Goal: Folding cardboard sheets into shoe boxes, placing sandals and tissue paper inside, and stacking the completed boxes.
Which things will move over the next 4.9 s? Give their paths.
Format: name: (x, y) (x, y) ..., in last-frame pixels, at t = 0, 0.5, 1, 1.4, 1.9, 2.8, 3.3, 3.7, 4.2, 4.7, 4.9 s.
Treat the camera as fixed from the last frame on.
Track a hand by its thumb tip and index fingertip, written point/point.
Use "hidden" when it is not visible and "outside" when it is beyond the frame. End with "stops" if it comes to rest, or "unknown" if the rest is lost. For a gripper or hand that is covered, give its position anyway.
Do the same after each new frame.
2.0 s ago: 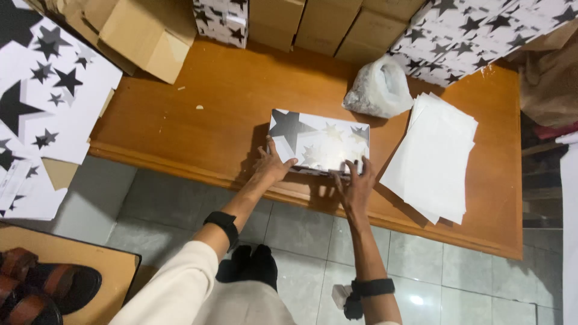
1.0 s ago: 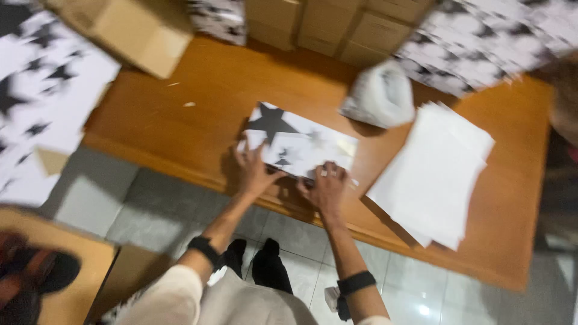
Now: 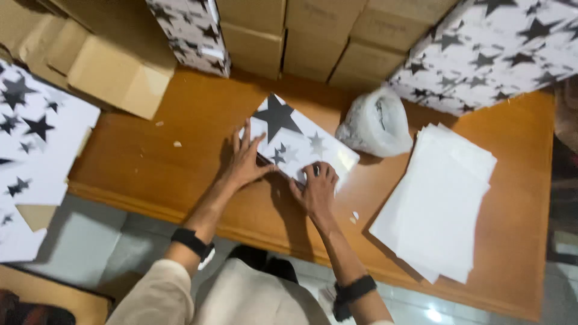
white shoe box with black stars: (300, 144) (300, 137) (304, 146) (377, 165) outside outside (495, 100) (492, 90) (515, 93) stops
left hand: (277, 170)/(264, 134) (279, 154)/(242, 118) (311, 217)/(299, 184) (354, 246)/(339, 205) outside outside (493, 136)/(455, 119) (494, 141)/(470, 124) (420, 143)/(406, 129) (296, 157)/(287, 144) (255, 154)/(245, 145)
right hand: (292, 181)/(305, 169) (291, 172)/(318, 122) (339, 182)/(344, 175) (400, 240)/(420, 212) outside outside (529, 134)/(523, 139) (494, 134)/(506, 122) (444, 149)/(479, 125) (346, 152)/(351, 122) (299, 155)/(294, 135)

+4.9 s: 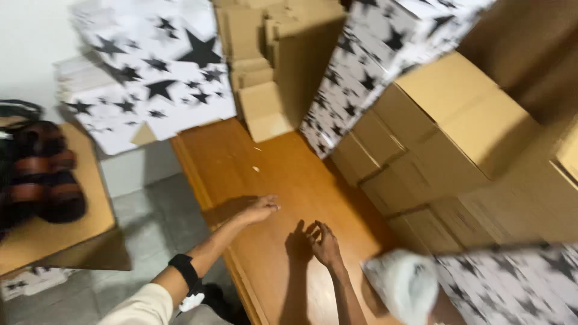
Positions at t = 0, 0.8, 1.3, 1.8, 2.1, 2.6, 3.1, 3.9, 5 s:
white shoe box with black stars: hidden (178, 80) (222, 89) (321, 208) (335, 246) (324, 250) (314, 232) (305, 224) (296, 219)
left hand: (278, 208)/(276, 198) (166, 97)/(123, 90) (189, 103)/(156, 79) (298, 170)/(296, 164) (316, 186)/(319, 187) (285, 217)/(286, 217) (320, 241)/(326, 203) (305, 205)/(324, 216) (287, 195)/(304, 203)
right hand: (310, 235)/(317, 218) (208, 68)/(231, 50) (280, 86)/(280, 94) (371, 233)/(399, 235) outside/(375, 310) (342, 294)/(355, 289) (329, 257)/(342, 241) (338, 282)/(367, 266) (304, 260)/(346, 257)

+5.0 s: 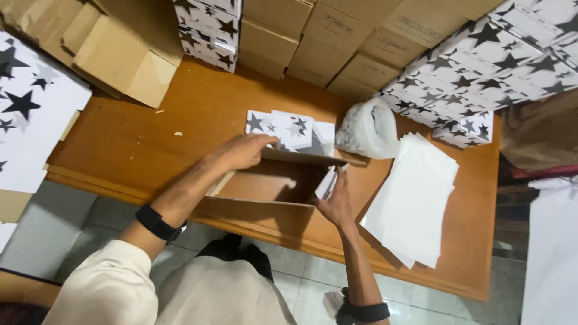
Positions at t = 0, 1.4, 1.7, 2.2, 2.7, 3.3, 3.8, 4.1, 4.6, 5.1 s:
white shoe box with black stars: (280, 169) (283, 161) (286, 165) (285, 168) (288, 171) (288, 165) (311, 186) (296, 183) (288, 179) (286, 175)
left hand: (256, 155)/(278, 151) (245, 153)/(237, 135) (262, 176)/(234, 135) (242, 157)/(221, 138) (261, 196)/(226, 149) (244, 180)/(233, 161) (242, 216)/(245, 209) (205, 176)/(218, 180) (240, 222)/(228, 177) (232, 193)/(217, 171)
right hand: (310, 196)/(340, 166) (311, 181)/(332, 167) (315, 181)/(336, 174) (324, 204)/(328, 183) (310, 196)/(314, 193) (349, 194)/(336, 185) (329, 178)/(353, 156) (224, 198)/(213, 184) (286, 231)/(313, 199) (306, 213)/(328, 190)

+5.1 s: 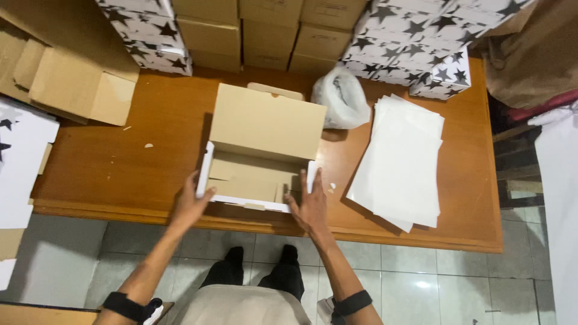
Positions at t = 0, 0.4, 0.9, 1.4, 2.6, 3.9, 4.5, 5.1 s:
white shoe box with black stars: (264, 162) (254, 170) (267, 170) (268, 158) stops
white tissue paper sheet: (397, 162) (397, 162) (397, 162) (404, 165) (267, 193) (266, 180) (268, 176) (269, 183)
small white sachet: hidden hidden hidden hidden hidden hidden (335, 113) (324, 162)
left hand: (213, 189)/(196, 171) (193, 198)/(190, 195) (273, 198)/(243, 174) (370, 184)/(357, 162) (235, 193)/(229, 193) (259, 172)/(265, 155) (253, 175)/(262, 150) (250, 176)/(252, 162)
right hand: (287, 194)/(305, 169) (288, 223)/(278, 218) (333, 193)/(343, 174) (400, 200)/(427, 188) (295, 173)/(314, 153) (337, 129)/(333, 124) (336, 114)/(334, 110) (317, 160)/(317, 150)

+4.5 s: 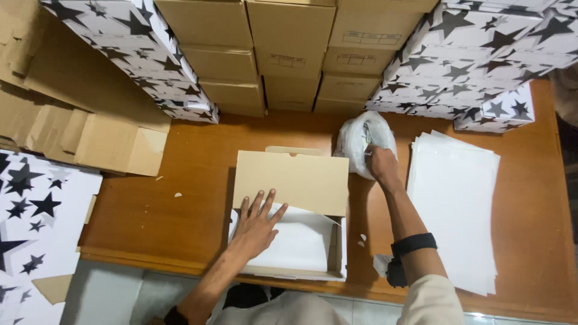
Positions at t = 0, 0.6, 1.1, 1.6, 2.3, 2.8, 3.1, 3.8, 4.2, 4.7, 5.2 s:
white shoe box with black stars: (289, 221) (289, 221) (289, 221) (289, 221) (289, 221) (289, 221) (289, 221) (291, 211) (285, 237) (281, 251) (281, 252)
white tissue paper sheet: (291, 240) (292, 246) (287, 241) (293, 234) (303, 237) (290, 242) (279, 243) (279, 243) hidden hidden hidden
small white sachet: (368, 153) (354, 223) (311, 223) (318, 236) (330, 247) hidden hidden hidden hidden hidden hidden
left hand: (276, 233)/(285, 205) (273, 231)/(276, 215) (264, 247)/(274, 240) (270, 243)/(280, 218) (282, 230)/(285, 225) (278, 246)/(273, 237) (237, 221)/(229, 200) (230, 171)/(234, 166) (227, 197)/(236, 201) (248, 261)/(230, 228) (260, 285)/(242, 234)
right hand: (369, 155)/(366, 149) (346, 220)/(345, 208) (309, 231)/(310, 221) (312, 241)/(320, 236) (336, 253)/(338, 251) (318, 258)/(318, 250) (356, 233)/(364, 220) (351, 183)/(372, 163) (348, 234)/(347, 224) (329, 289)/(342, 254) (311, 289)/(330, 261)

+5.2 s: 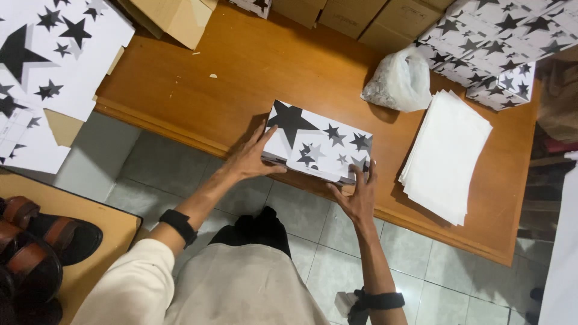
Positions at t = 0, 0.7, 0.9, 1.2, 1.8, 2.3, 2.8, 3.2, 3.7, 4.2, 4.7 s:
white shoe box with black stars: (319, 142) (317, 139) (320, 138) (323, 141) (321, 143) (323, 145) (320, 136) (289, 135) (371, 150) outside (564, 95)
left hand: (284, 173)/(275, 126) (292, 162)/(278, 127) (293, 158)/(275, 123) (290, 158)/(274, 124) (294, 173)/(287, 134) (296, 175)/(297, 138) (269, 151)/(284, 127) (292, 171)/(256, 150) (341, 192)/(326, 164) (502, 192)/(506, 159) (509, 122)/(490, 109)
right hand: (328, 186)/(351, 165) (329, 175)/(345, 166) (331, 176)/(343, 169) (334, 179)/(338, 175) (322, 182)/(330, 172) (317, 178)/(318, 167) (331, 167)/(351, 152) (335, 163)/(344, 156) (363, 205)/(373, 191) (508, 217)/(535, 203) (537, 134)/(543, 130)

